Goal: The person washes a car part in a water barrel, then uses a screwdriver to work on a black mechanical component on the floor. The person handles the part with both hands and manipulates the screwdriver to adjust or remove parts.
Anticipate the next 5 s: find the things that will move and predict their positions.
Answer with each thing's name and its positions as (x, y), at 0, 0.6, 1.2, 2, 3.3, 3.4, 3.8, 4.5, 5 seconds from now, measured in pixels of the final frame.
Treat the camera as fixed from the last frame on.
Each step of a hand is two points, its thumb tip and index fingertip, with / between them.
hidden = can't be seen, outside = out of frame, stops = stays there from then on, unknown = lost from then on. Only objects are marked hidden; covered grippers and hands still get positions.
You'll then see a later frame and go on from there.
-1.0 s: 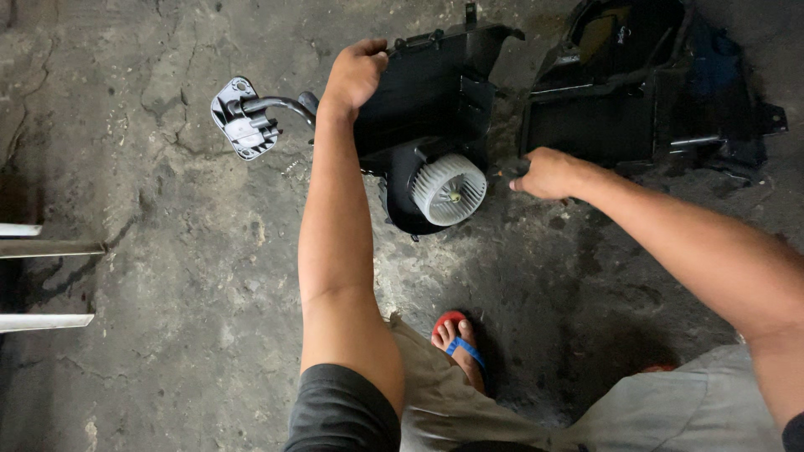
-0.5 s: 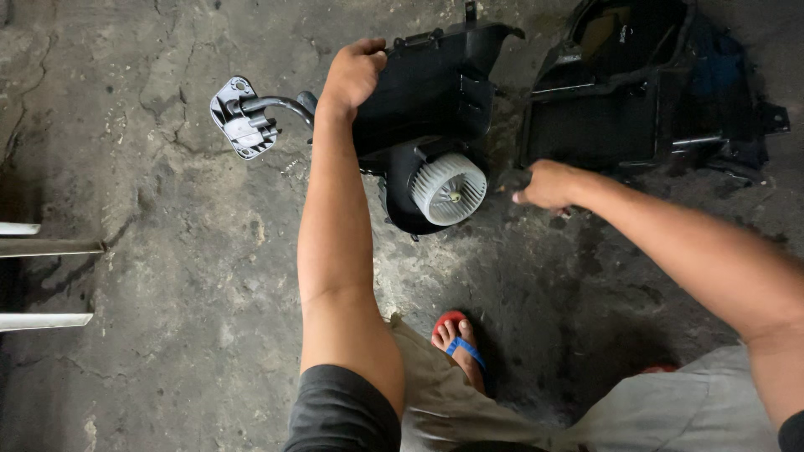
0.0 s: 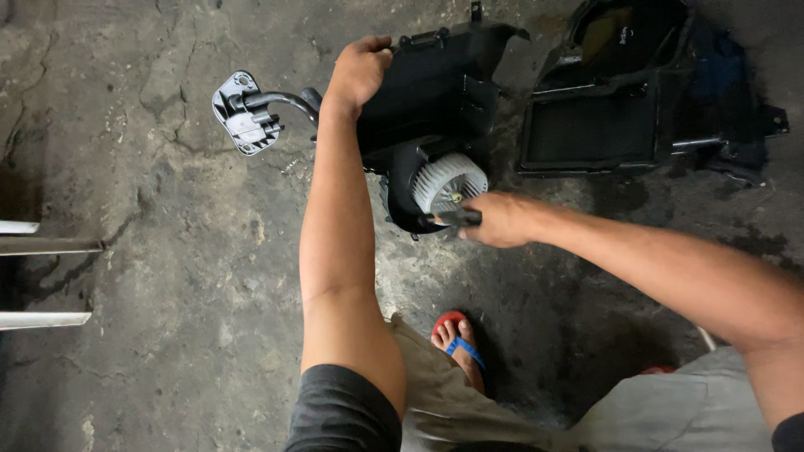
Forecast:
air blow gun with brass tip and hose: (462, 218) (513, 128) (526, 114) (495, 117) (567, 57) (560, 59) (511, 84) (489, 117) (504, 89)
left hand: (386, 56)/(386, 40) (398, 52)/(399, 35) (403, 51)/(404, 35) (401, 51)/(402, 35) (412, 47)/(414, 29) (414, 47)/(415, 28) (436, 36)/(431, 31) (424, 39)/(423, 35) (414, 61)/(415, 36)
right hand: (463, 235)/(475, 232) (508, 149)/(524, 145) (519, 131)/(534, 126) (485, 136)/(497, 126) (546, 83)/(563, 75) (541, 85)/(556, 82) (496, 117)/(518, 122) (477, 151)/(496, 146) (486, 124)/(505, 114)

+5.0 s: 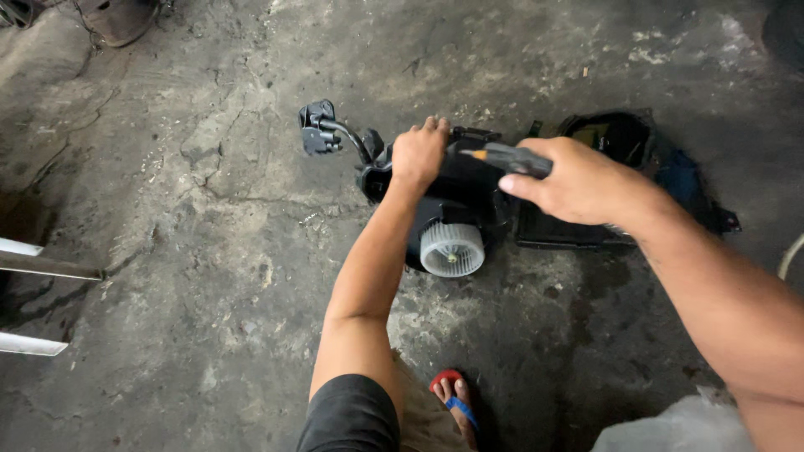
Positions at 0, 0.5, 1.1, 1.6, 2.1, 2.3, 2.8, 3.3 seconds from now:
black blower housing with white fan: (445, 201) (456, 174) (458, 174) (450, 183) (444, 172) (442, 172) (430, 170) (419, 171)
air blow gun with brass tip and hose: (518, 159) (554, 148) (531, 136) (516, 131) (499, 145) (522, 135) (543, 127) (534, 125)
left hand: (439, 143)/(441, 124) (439, 133)/(455, 114) (452, 148)/(451, 107) (442, 138)/(433, 111) (425, 119)/(420, 119) (421, 116)/(415, 126) (404, 118)/(395, 138) (391, 128)/(378, 139)
right hand: (503, 183)/(517, 178) (538, 175)/(561, 182) (516, 157)/(533, 164) (502, 153)/(512, 157) (487, 169)/(502, 174) (506, 158)/(525, 164) (526, 147)/(544, 156) (515, 146)/(532, 155)

